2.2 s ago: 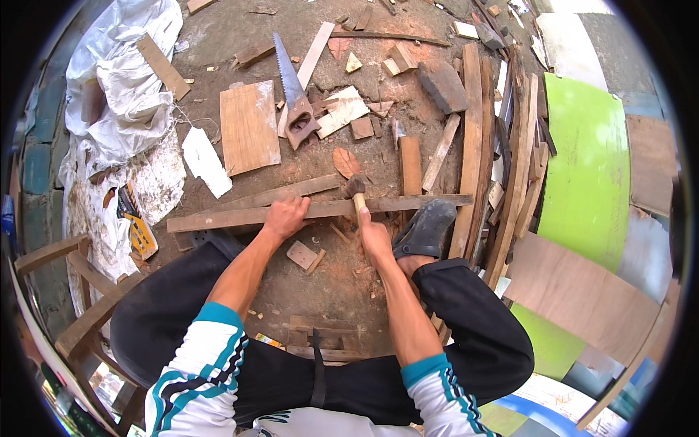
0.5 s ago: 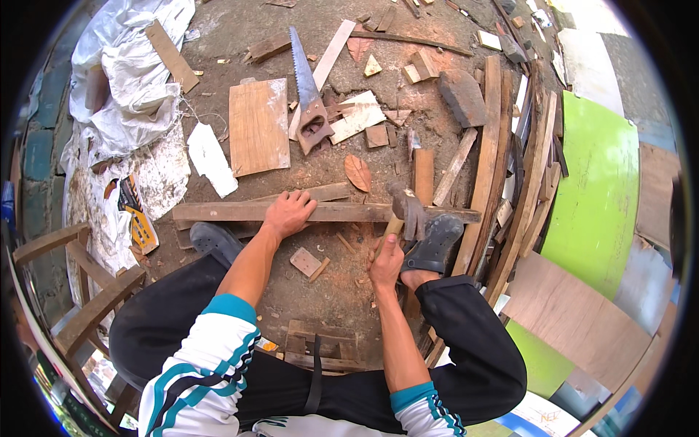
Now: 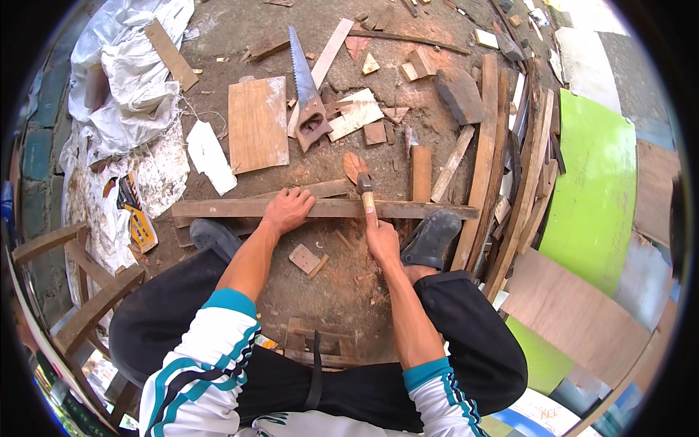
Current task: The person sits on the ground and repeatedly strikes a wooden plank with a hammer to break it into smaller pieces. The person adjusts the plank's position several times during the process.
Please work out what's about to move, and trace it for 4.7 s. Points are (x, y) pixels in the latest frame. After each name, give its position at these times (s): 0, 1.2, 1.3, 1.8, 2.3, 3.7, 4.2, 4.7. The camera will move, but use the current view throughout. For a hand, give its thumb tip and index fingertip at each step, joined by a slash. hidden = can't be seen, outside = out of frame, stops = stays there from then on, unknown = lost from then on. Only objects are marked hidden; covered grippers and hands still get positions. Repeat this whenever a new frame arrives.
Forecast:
claw hammer with wooden handle: (368, 199) (388, 231) (379, 239) (369, 233) (378, 236) (401, 238) (424, 246) (408, 244)
left hand: (305, 212)/(309, 201) (320, 230)/(313, 186) (315, 234)/(303, 187) (305, 241)/(299, 187) (305, 241)/(300, 188) (307, 224)/(291, 188) (282, 218)/(289, 205) (303, 213)/(290, 193)
right hand: (374, 210)/(373, 238) (384, 250)/(378, 268) (374, 252)/(372, 268) (370, 249)/(368, 267) (375, 250)/(371, 266) (398, 253)/(383, 272) (422, 260)/(399, 274) (406, 259)/(388, 278)

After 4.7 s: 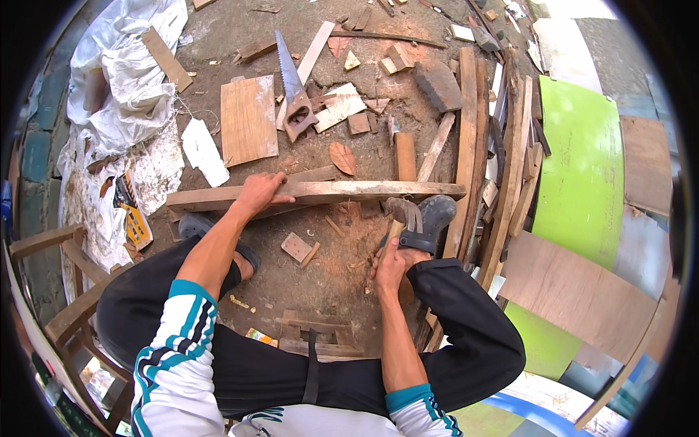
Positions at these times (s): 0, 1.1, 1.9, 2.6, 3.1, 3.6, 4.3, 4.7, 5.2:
claw hammer with wooden handle: (398, 225) (383, 219) (358, 173) (363, 189) (365, 222) (386, 294) (384, 287) (402, 292) (373, 321)
long weathered wooden plank: (315, 192) (313, 184) (307, 184) (307, 184) (310, 189) (317, 193) (314, 205) (290, 194) (292, 189)
left hand: (293, 200)/(281, 182) (299, 201)/(294, 171) (304, 198)/(298, 169) (304, 200)/(296, 171) (307, 202)/(290, 176) (302, 208)/(293, 183) (298, 223)/(293, 197) (282, 194)/(285, 183) (294, 189)/(302, 182)
right hand: (396, 239)/(379, 260) (380, 231)/(364, 253) (362, 178)/(368, 211) (361, 203)/(367, 221) (369, 240)/(376, 258) (381, 316)/(384, 329) (374, 312)/(379, 316) (386, 315)/(390, 315) (368, 347)/(371, 336)

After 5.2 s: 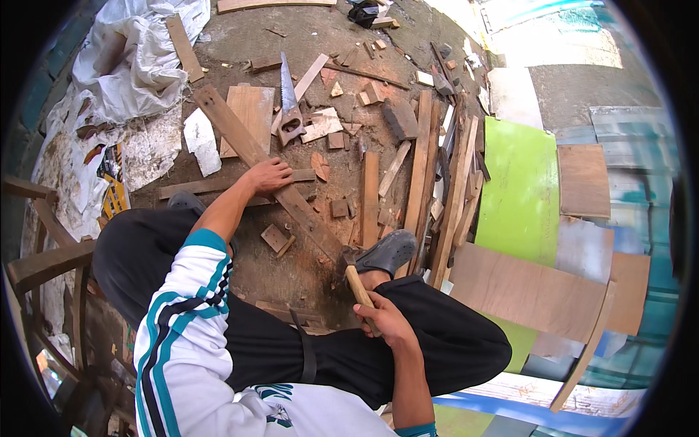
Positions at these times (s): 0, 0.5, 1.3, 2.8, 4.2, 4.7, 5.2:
claw hammer with wooden handle: (356, 284) (343, 257) (318, 213) (322, 231) (320, 218) (326, 230) (323, 228)
left hand: (279, 184)/(287, 179) (288, 195)/(283, 161) (288, 204)/(288, 169) unknown
right hand: (354, 307)/(353, 301) (352, 268)/(351, 261) (304, 213)/(306, 221) (310, 236)/(318, 236) (297, 214)/(305, 227) (302, 237)/(313, 245) (306, 231)/(315, 243)

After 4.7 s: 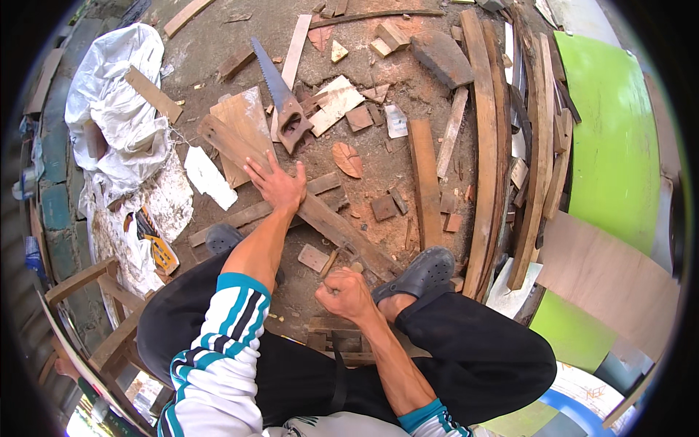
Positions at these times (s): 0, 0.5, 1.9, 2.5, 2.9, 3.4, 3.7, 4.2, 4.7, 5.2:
claw hammer with wooden handle: (352, 270) (348, 267) (353, 267) (349, 270) (396, 281) (447, 365) (420, 382) (415, 363) (468, 369) (439, 358)
long weathered wooden plank: (299, 201) (302, 203) hidden (301, 198) (306, 202) (305, 201) (305, 201) (305, 201) (317, 201) (335, 215)
right hand: (321, 287)/(336, 293) (325, 277)/(340, 287) (312, 277)/(330, 286) (321, 273)/(338, 279) (419, 282)/(421, 301) (544, 402)/(517, 406) (484, 387)/(472, 396) (432, 343)/(434, 371) (526, 368)/(501, 391) (500, 342)/(485, 369)

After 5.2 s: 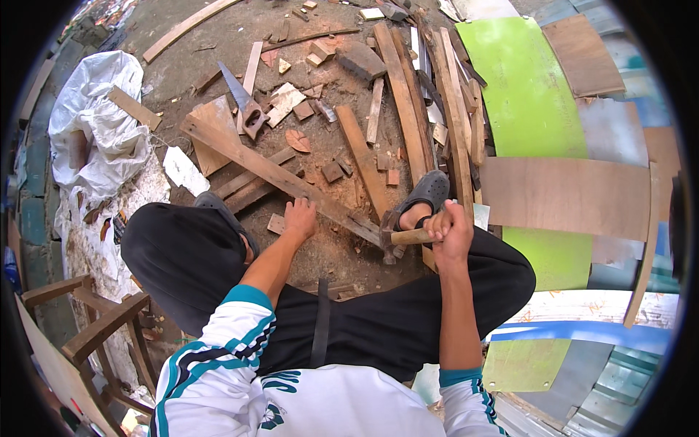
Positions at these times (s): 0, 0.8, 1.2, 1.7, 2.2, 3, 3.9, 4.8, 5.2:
claw hammer with wooden handle: (407, 237) (417, 210) (405, 214) (354, 194) (351, 210) (373, 184) (369, 182) (360, 172) (359, 175)
long weathered wooden plank: (293, 187) (291, 206) (282, 207) (275, 216) (275, 222) (285, 211) (274, 177) (268, 180) (265, 181)
left hand: (312, 228)/(311, 205) (307, 217)/(311, 204) (298, 219)/(302, 208) (293, 238)/(298, 220) (299, 252)/(300, 218) (303, 229)/(294, 206) (294, 189)/(273, 159) (296, 186)/(274, 164) (289, 189)/(273, 166)
right hand: (451, 201)/(452, 231) (452, 187)/(449, 219) (435, 185)/(432, 217) (379, 168)/(367, 197) (368, 202)/(371, 214) (367, 193)/(369, 203) (367, 195)/(369, 199) (364, 181)/(367, 178) (358, 191)/(360, 180)

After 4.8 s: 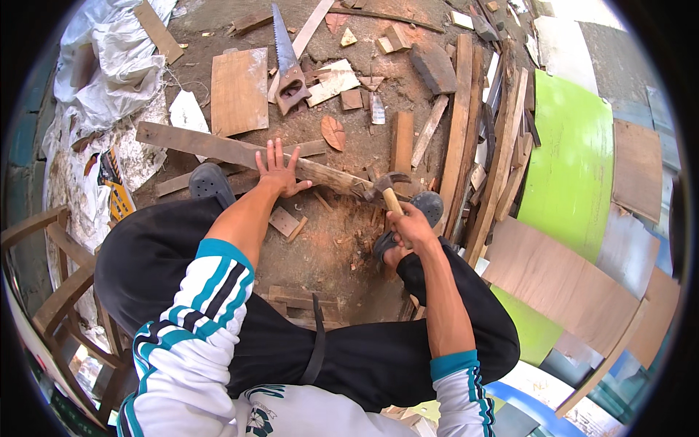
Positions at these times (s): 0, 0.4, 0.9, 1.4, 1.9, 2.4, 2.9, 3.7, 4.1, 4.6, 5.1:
claw hammer with wooden handle: (390, 197) (388, 200) (378, 225) (326, 249) (383, 211) (395, 210) (379, 215) (379, 215) (340, 223) (328, 230) (377, 233)
right hand: (391, 211)/(394, 205) (381, 220)/(386, 205) (377, 238)/(381, 226) (336, 256)/(335, 247) (384, 225)/(396, 211) (391, 223)/(406, 212) (380, 228)/(394, 216) (373, 234)/(383, 222) (342, 239)/(352, 226) (330, 238)/(337, 232) (371, 237)/(377, 233)

